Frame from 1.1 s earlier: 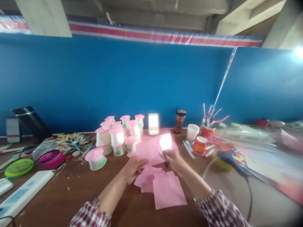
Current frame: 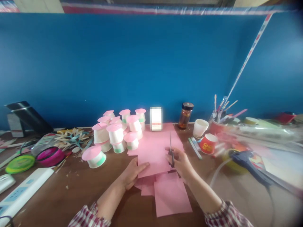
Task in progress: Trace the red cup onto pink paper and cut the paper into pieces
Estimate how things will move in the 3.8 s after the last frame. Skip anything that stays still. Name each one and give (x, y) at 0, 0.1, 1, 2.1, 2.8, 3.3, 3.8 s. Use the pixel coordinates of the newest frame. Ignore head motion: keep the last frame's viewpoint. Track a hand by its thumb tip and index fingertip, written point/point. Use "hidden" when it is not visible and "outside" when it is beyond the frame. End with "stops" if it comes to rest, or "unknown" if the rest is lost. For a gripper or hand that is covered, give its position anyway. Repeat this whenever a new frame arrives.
pink paper sheet: (153, 158) (153, 156) (152, 150) stops
left hand: (147, 161)/(151, 159) (143, 158)/(150, 156) (155, 156)/(154, 153) (156, 156)/(156, 154) stops
right hand: (165, 154)/(166, 149) (165, 152)/(167, 148) (165, 153)/(167, 148) (161, 155)/(164, 154) (161, 156)/(164, 156) (161, 156)/(164, 156) (160, 156)/(165, 158)

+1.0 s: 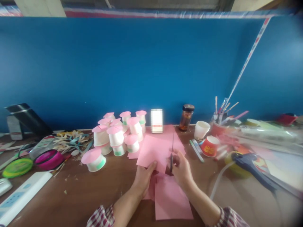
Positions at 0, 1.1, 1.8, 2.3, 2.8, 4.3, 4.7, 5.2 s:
right hand: (166, 157)/(168, 151) (162, 158)/(165, 158) (162, 160)/(165, 160) (162, 160)/(165, 160) (162, 160)/(166, 162) (162, 160)/(164, 160) stops

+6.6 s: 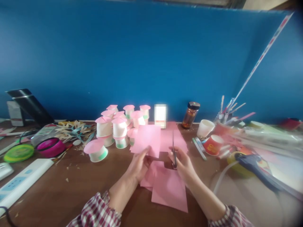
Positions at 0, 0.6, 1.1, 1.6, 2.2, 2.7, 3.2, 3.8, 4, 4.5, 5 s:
black-handled scissors: (174, 153) (174, 154) (173, 153) (181, 148) (179, 150) (173, 153) (167, 158) stops
pink paper sheet: (147, 141) (146, 140) (146, 141) (157, 136) (155, 141) (148, 137) (147, 137) (149, 138) stops
left hand: (150, 147)/(149, 147) (150, 148)/(151, 147) (150, 147)/(148, 143) (160, 142)/(159, 144) (155, 149)/(153, 148) (152, 142)/(151, 145) (152, 142)/(148, 141) (152, 143)/(149, 141) stops
right hand: (170, 152)/(169, 149) (170, 152)/(169, 150) (169, 152)/(168, 149) (177, 148)/(177, 146) (174, 149)/(174, 147) (169, 153)/(168, 149) (164, 159)/(162, 155) (163, 160)/(161, 156) stops

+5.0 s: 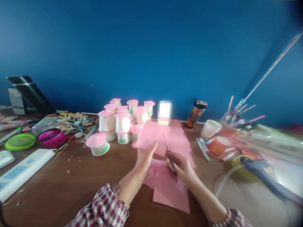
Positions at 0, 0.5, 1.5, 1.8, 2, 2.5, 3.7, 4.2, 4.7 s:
left hand: (158, 141)/(154, 139) (160, 142)/(157, 141) (162, 144)/(157, 140) (161, 144)/(157, 141) (161, 143)/(158, 141) (161, 143)/(158, 141) (162, 144)/(159, 142) stops
right hand: (166, 160)/(164, 156) (167, 159)/(167, 162) (168, 158)/(169, 163) (168, 158)/(169, 163) (168, 158)/(169, 163) (167, 158)/(168, 162) (168, 158)/(169, 163) stops

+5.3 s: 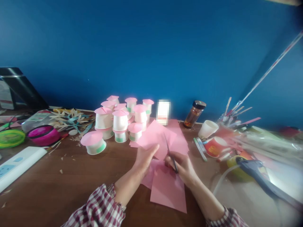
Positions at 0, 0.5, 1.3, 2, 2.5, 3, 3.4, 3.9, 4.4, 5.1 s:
right hand: (167, 158)/(167, 164) (167, 157)/(167, 163) (167, 157)/(167, 164) (167, 157)/(165, 158) (168, 156)/(166, 161) (168, 157)/(166, 159) stops

